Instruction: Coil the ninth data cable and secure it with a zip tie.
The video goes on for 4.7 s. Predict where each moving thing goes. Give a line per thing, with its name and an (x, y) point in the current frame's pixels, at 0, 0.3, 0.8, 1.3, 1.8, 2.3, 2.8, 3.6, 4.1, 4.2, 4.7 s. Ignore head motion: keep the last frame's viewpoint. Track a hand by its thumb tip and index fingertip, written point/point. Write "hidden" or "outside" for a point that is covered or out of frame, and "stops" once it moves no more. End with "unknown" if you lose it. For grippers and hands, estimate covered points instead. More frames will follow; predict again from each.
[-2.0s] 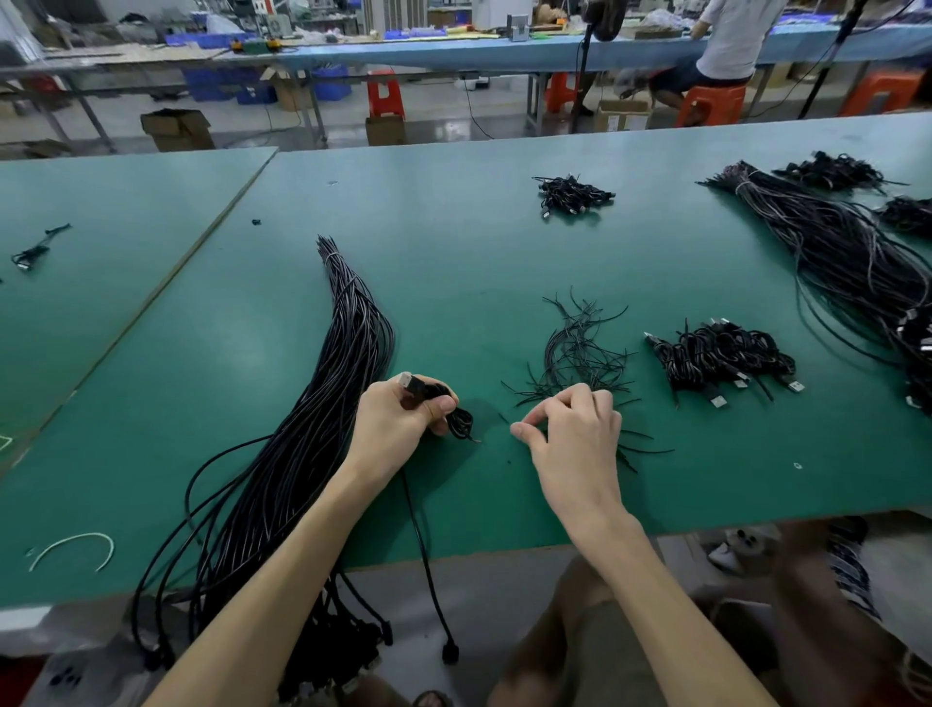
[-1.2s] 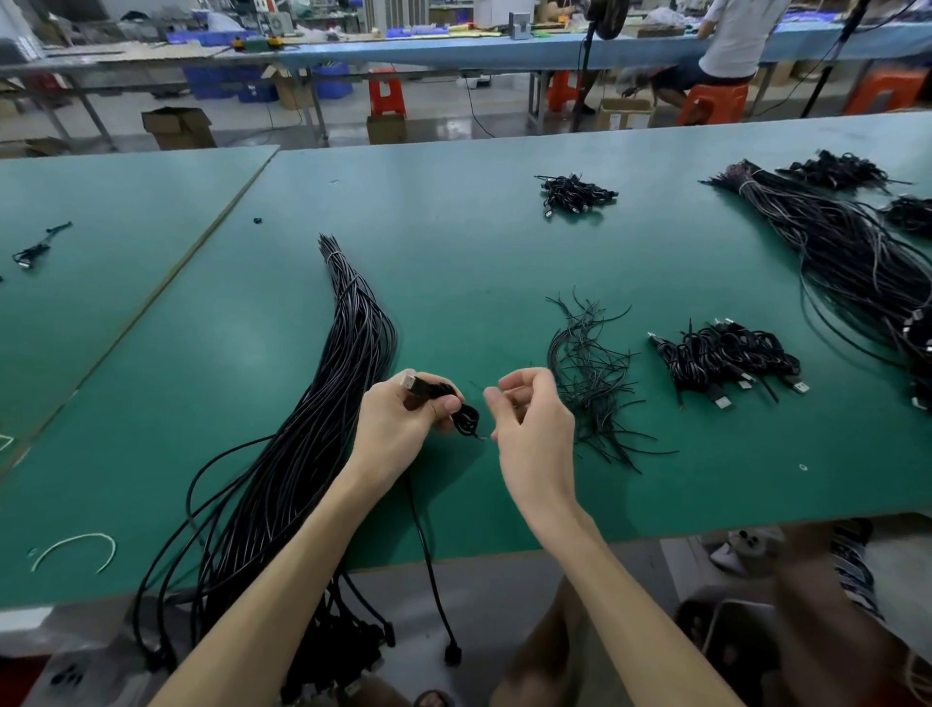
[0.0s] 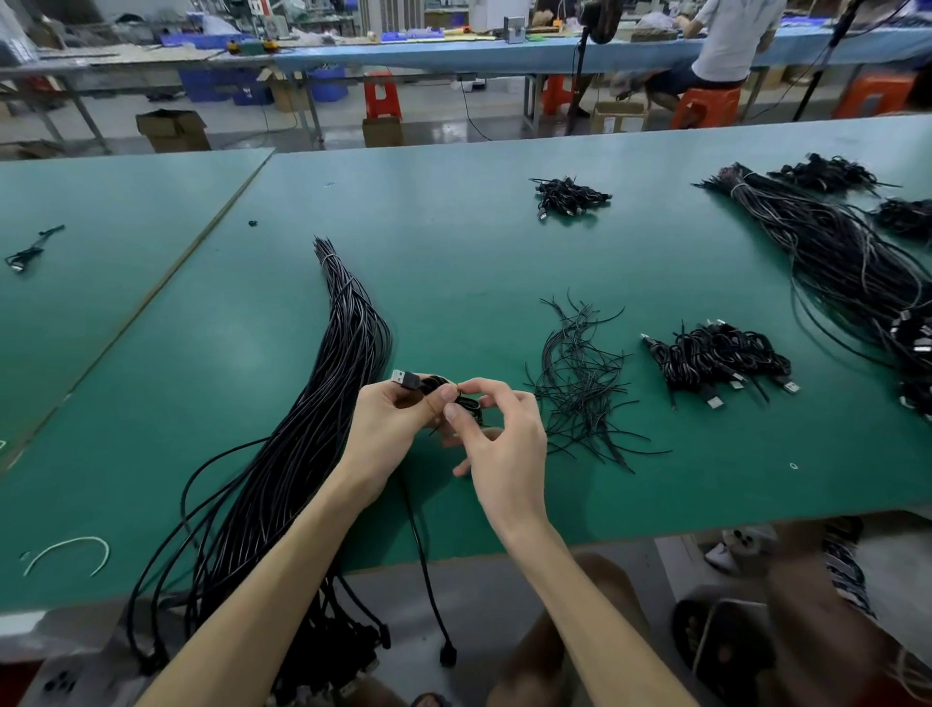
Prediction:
black USB data cable: (446, 394) (443, 393) (445, 404) (443, 404) (460, 400) (462, 399) (479, 397) (481, 394) (475, 394) stops
left hand: (452, 386)/(453, 394) (441, 381)/(447, 388) (449, 395)/(451, 399) (445, 390)/(451, 398) (454, 386)/(462, 394) (453, 407)/(465, 375) (455, 407)/(457, 387) (450, 424)/(466, 375) (453, 410)/(451, 421) (453, 407)/(446, 423) (451, 409)/(443, 424)
right hand: (453, 402)/(460, 387) (437, 404)/(447, 380) (434, 412)/(451, 396) (430, 417)/(452, 407) (454, 410)/(463, 396) (463, 412)/(469, 403) (469, 409)/(471, 404) (470, 407)/(470, 404) (467, 411)/(465, 407) (466, 411)/(462, 404) (468, 408)/(474, 430)

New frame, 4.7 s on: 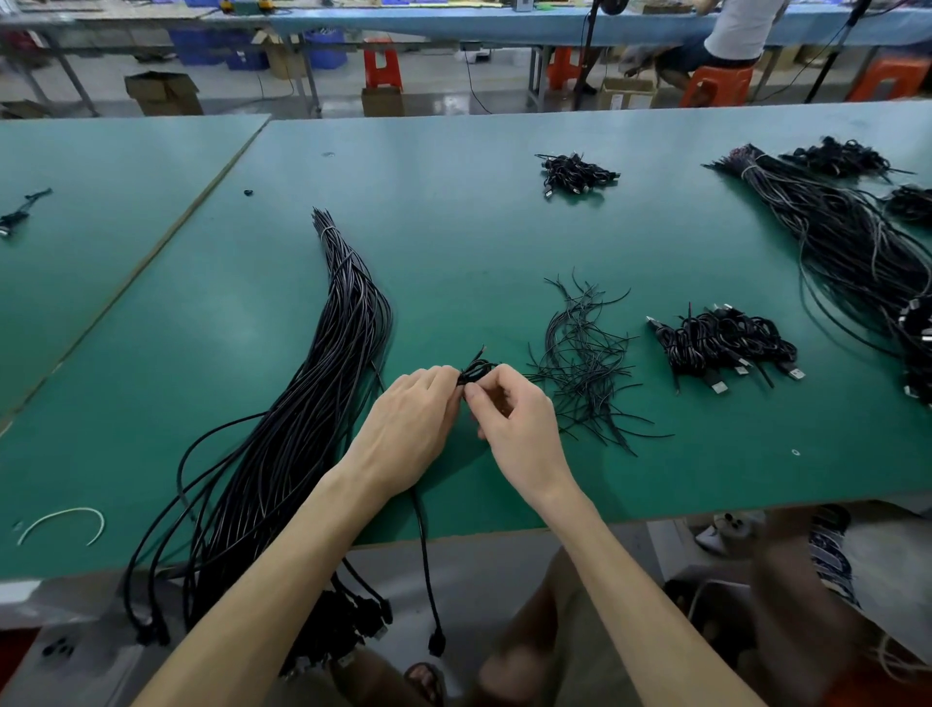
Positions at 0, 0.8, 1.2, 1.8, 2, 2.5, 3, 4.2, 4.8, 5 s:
black USB data cable: (473, 373) (477, 376) (479, 378) (466, 375) (460, 373) (461, 379) (465, 373) (466, 384) (453, 385) (472, 377)
thin black zip tie: hidden hidden hidden (476, 384) (466, 388) (461, 386) (472, 381) (477, 383) (457, 392) (476, 383)
left hand: (453, 387)/(444, 402) (460, 390)/(465, 360) (449, 398)/(464, 354) (461, 393)/(466, 370) (456, 384)/(454, 377) (441, 358)/(459, 366) (458, 385)/(463, 376) (466, 396)/(476, 372) (451, 364)/(451, 388) (444, 388)/(469, 350)

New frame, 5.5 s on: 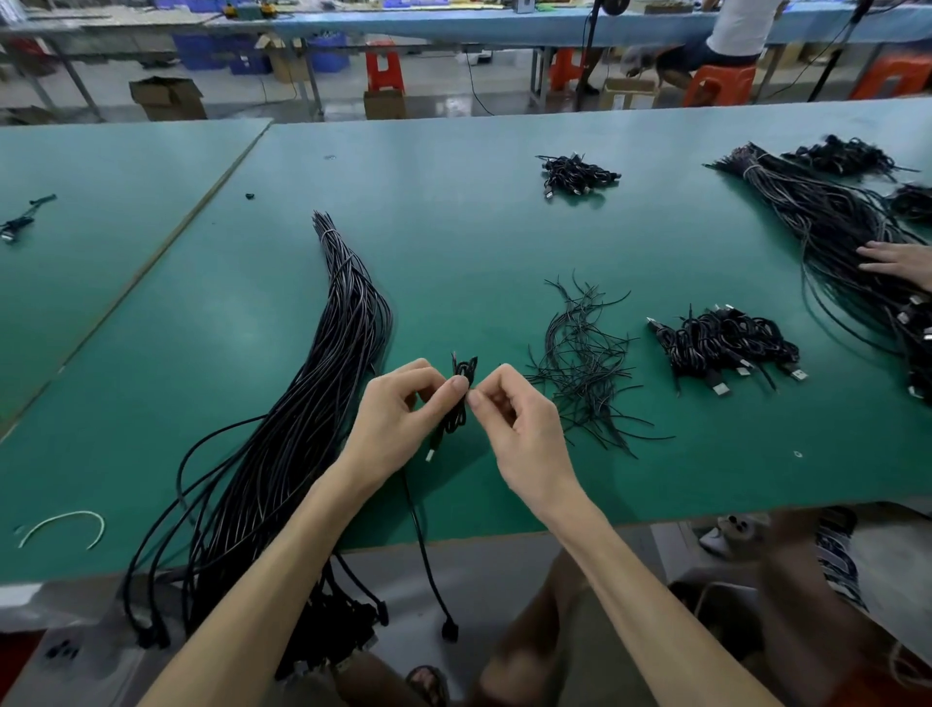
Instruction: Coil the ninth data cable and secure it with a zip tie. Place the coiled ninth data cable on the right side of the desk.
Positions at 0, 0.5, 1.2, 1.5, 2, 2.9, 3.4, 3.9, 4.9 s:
black USB data cable: (457, 398) (468, 383) (455, 388) (447, 388) (454, 383) (438, 364) (445, 366) (440, 370) (494, 314)
left hand: (460, 378)/(449, 408) (449, 366)/(456, 381) (456, 367)/(434, 408) (449, 360)/(432, 404) (457, 386)/(462, 372) (446, 371)/(454, 356) (455, 373)/(460, 361) (456, 372)/(460, 370) (507, 315)/(494, 316)
right hand: (470, 394)/(483, 413) (484, 383)/(491, 404) (466, 397)/(480, 417) (458, 396)/(467, 415) (474, 386)/(473, 395) (464, 390)/(470, 387) (466, 394)/(454, 394) (459, 402)/(455, 399) (475, 389)/(480, 375)

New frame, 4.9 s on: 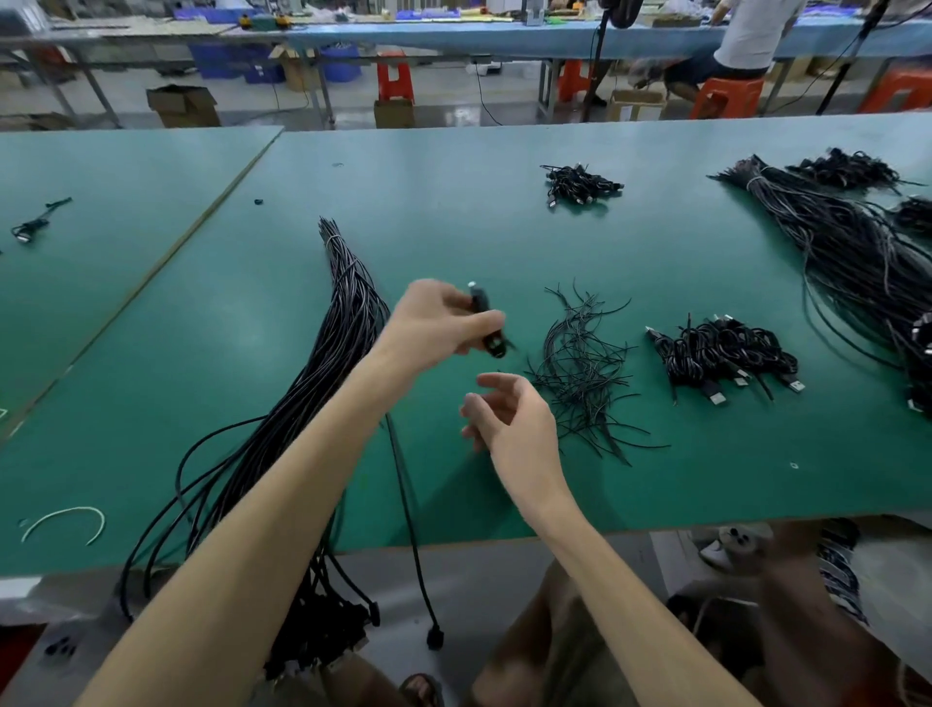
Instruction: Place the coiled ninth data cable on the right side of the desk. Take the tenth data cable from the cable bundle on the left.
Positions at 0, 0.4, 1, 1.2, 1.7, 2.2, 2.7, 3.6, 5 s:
black USB data cable: (488, 321) (659, 351) (655, 361) stops
black USB data cable: hidden hidden hidden hidden hidden (486, 393) (461, 384) (500, 362) (493, 378)
left hand: (503, 323)/(490, 323) (669, 369)/(639, 370) (573, 299)/(576, 296) (399, 329)/(386, 311) (363, 362)/(365, 359) (487, 411)/(468, 421) (450, 403)/(455, 416) (468, 423)/(461, 455) (430, 353)/(438, 373)

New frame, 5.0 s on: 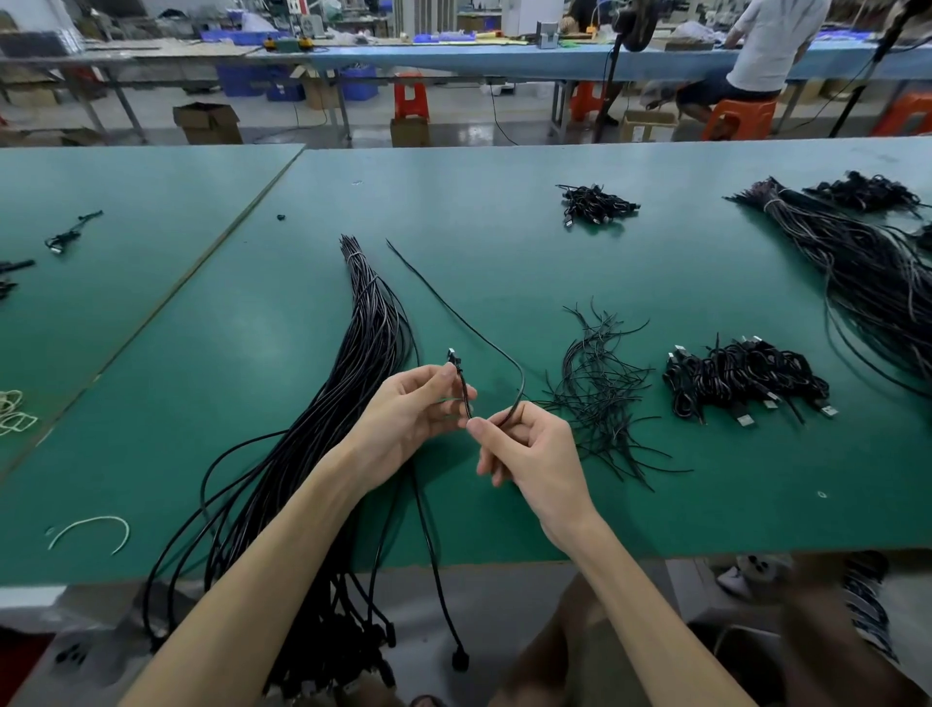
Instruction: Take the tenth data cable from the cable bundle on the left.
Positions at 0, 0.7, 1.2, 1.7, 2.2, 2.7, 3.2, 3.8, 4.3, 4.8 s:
black USB data cable: (517, 396) (494, 403) (493, 415) (488, 419) (503, 398) (497, 400) (491, 407) (487, 405) (474, 404) (457, 410)
left hand: (455, 370)/(462, 390) (423, 347)/(444, 356) (428, 357)/(430, 381) (381, 336)/(388, 362) (472, 415)/(465, 437) (460, 422)/(486, 404) (487, 430)/(488, 427) (480, 416)/(488, 431) (458, 407)/(475, 411) (447, 376)/(477, 376)
right hand: (470, 421)/(485, 436) (484, 403)/(505, 376) (464, 432)/(460, 437) (475, 421)/(465, 426) (491, 418)/(490, 398) (497, 414)/(492, 402) (492, 409)/(488, 403) (499, 406)/(489, 392) (487, 411)/(477, 407) (467, 416)/(457, 427)

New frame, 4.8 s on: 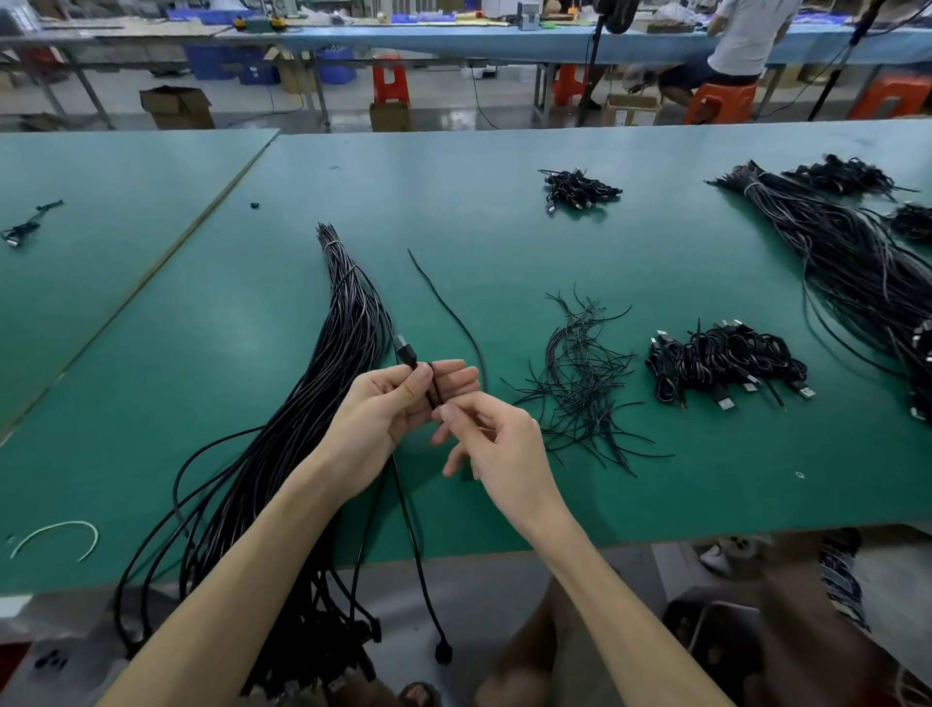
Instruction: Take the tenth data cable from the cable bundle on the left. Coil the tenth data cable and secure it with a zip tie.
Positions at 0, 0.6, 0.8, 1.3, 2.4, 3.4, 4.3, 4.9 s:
black USB data cable: (437, 401) (439, 434) (461, 417) (458, 394) (415, 398) (446, 389) (425, 386) (406, 387)
left hand: (426, 366)/(457, 366) (430, 385)/(415, 409) (437, 427)/(439, 442) (427, 402)/(439, 397) (391, 345)/(427, 351) (433, 404)/(437, 399) (411, 363)/(443, 364) (380, 349)/(376, 374)
right hand: (447, 407)/(437, 418) (448, 415)/(443, 437) (474, 407)/(460, 410) (479, 397)/(466, 393) (426, 417)/(428, 450) (475, 397)/(454, 381) (445, 409)/(432, 427) (444, 409)/(447, 423)

